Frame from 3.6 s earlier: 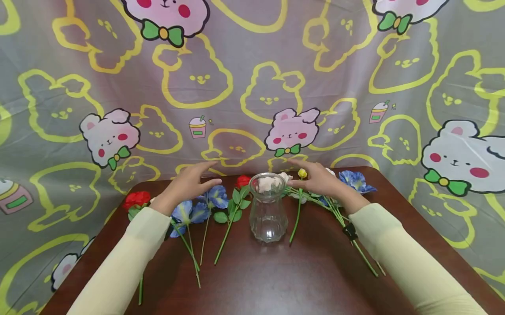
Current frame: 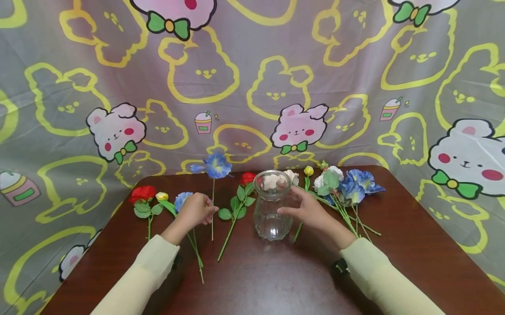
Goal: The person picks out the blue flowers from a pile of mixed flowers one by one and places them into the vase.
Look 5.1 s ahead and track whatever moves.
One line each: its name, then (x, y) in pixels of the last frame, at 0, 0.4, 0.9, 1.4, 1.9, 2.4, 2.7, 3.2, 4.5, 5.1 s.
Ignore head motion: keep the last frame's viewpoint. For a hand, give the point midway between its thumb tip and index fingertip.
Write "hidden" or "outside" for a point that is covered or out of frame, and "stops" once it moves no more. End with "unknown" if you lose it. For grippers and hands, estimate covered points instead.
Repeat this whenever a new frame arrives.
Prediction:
blue artificial iris: (215, 169) (224, 156) (237, 140) (260, 141) (275, 148) (279, 150) (282, 146) (296, 120) (263, 139) (245, 159)
left hand: (215, 212) (226, 197) (241, 185) (259, 190) (273, 199) (277, 201) (277, 198) (256, 191) (271, 203) (271, 203)
right hand: (277, 198) (280, 194) (291, 171) (275, 166) (272, 166) (276, 167) (278, 166) (290, 143) (262, 157) (255, 174)

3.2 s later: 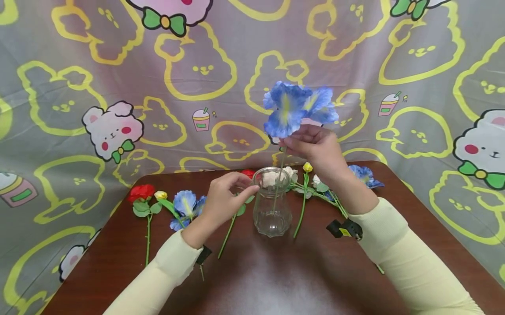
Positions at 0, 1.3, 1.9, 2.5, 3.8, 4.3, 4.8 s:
blue artificial iris: (294, 116) (261, 136) (243, 156) (244, 164) (248, 165) (249, 167) (250, 169)
left hand: (255, 188) (270, 200) stops
right hand: (288, 139) (260, 154) (254, 171) (254, 179) (256, 180) (260, 177) (275, 165)

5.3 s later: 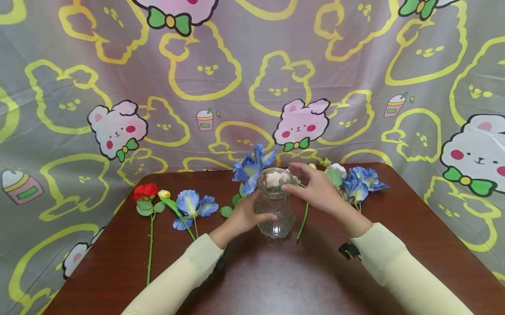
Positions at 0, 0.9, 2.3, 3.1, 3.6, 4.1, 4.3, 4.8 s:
left hand: (272, 201) (272, 202) (259, 197) (212, 217) (201, 237) (200, 249) stops
right hand: (285, 175) (279, 193) stops

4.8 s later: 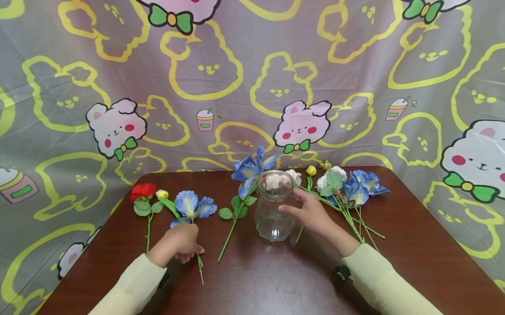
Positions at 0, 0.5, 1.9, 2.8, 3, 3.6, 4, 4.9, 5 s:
blue artificial iris: (192, 209) (192, 209) (202, 203) (209, 180) (210, 174) (205, 157) (203, 147) (204, 128) (207, 128)
left hand: (197, 254) (198, 254) (189, 243) (197, 230) (200, 225) (208, 207) (209, 199) (216, 191) (220, 192)
right hand: (279, 198) (279, 198) (279, 198) (279, 198) (279, 198) (279, 198) (280, 198) (291, 171) (291, 168)

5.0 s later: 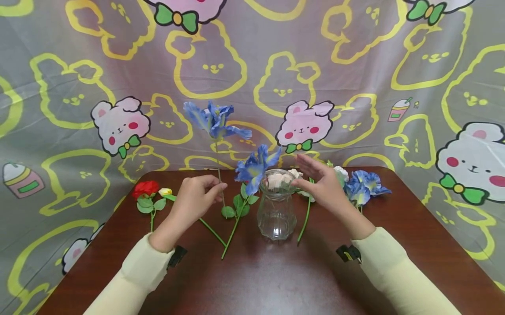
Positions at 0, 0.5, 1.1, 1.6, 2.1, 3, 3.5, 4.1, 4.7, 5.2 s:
blue artificial iris: (215, 127) (242, 125) (283, 138) (290, 140) (292, 138) (331, 103) (343, 101) (317, 123) (305, 133) (304, 138)
left hand: (224, 190) (246, 198) (273, 210) (278, 210) (280, 209) (262, 208) (266, 201) (273, 204) stops
right hand: (294, 168) (289, 163) (277, 174) (278, 177) (280, 177) (307, 140) (314, 131) (300, 146) (292, 157) (290, 161)

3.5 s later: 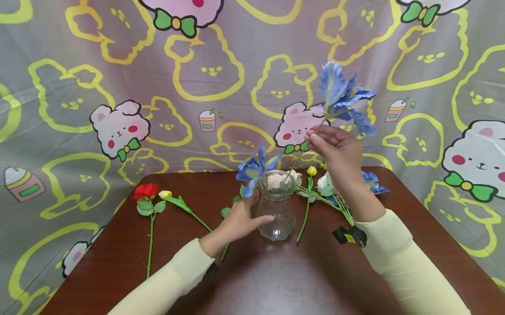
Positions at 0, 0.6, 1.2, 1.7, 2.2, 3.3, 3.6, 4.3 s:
blue artificial iris: (339, 102) (315, 124) (303, 134) (302, 139) (287, 145) (274, 160) (272, 168) (274, 169)
right hand: (311, 132) (298, 147) (290, 157) (289, 162) (280, 168) (277, 171) (280, 170) (286, 174)

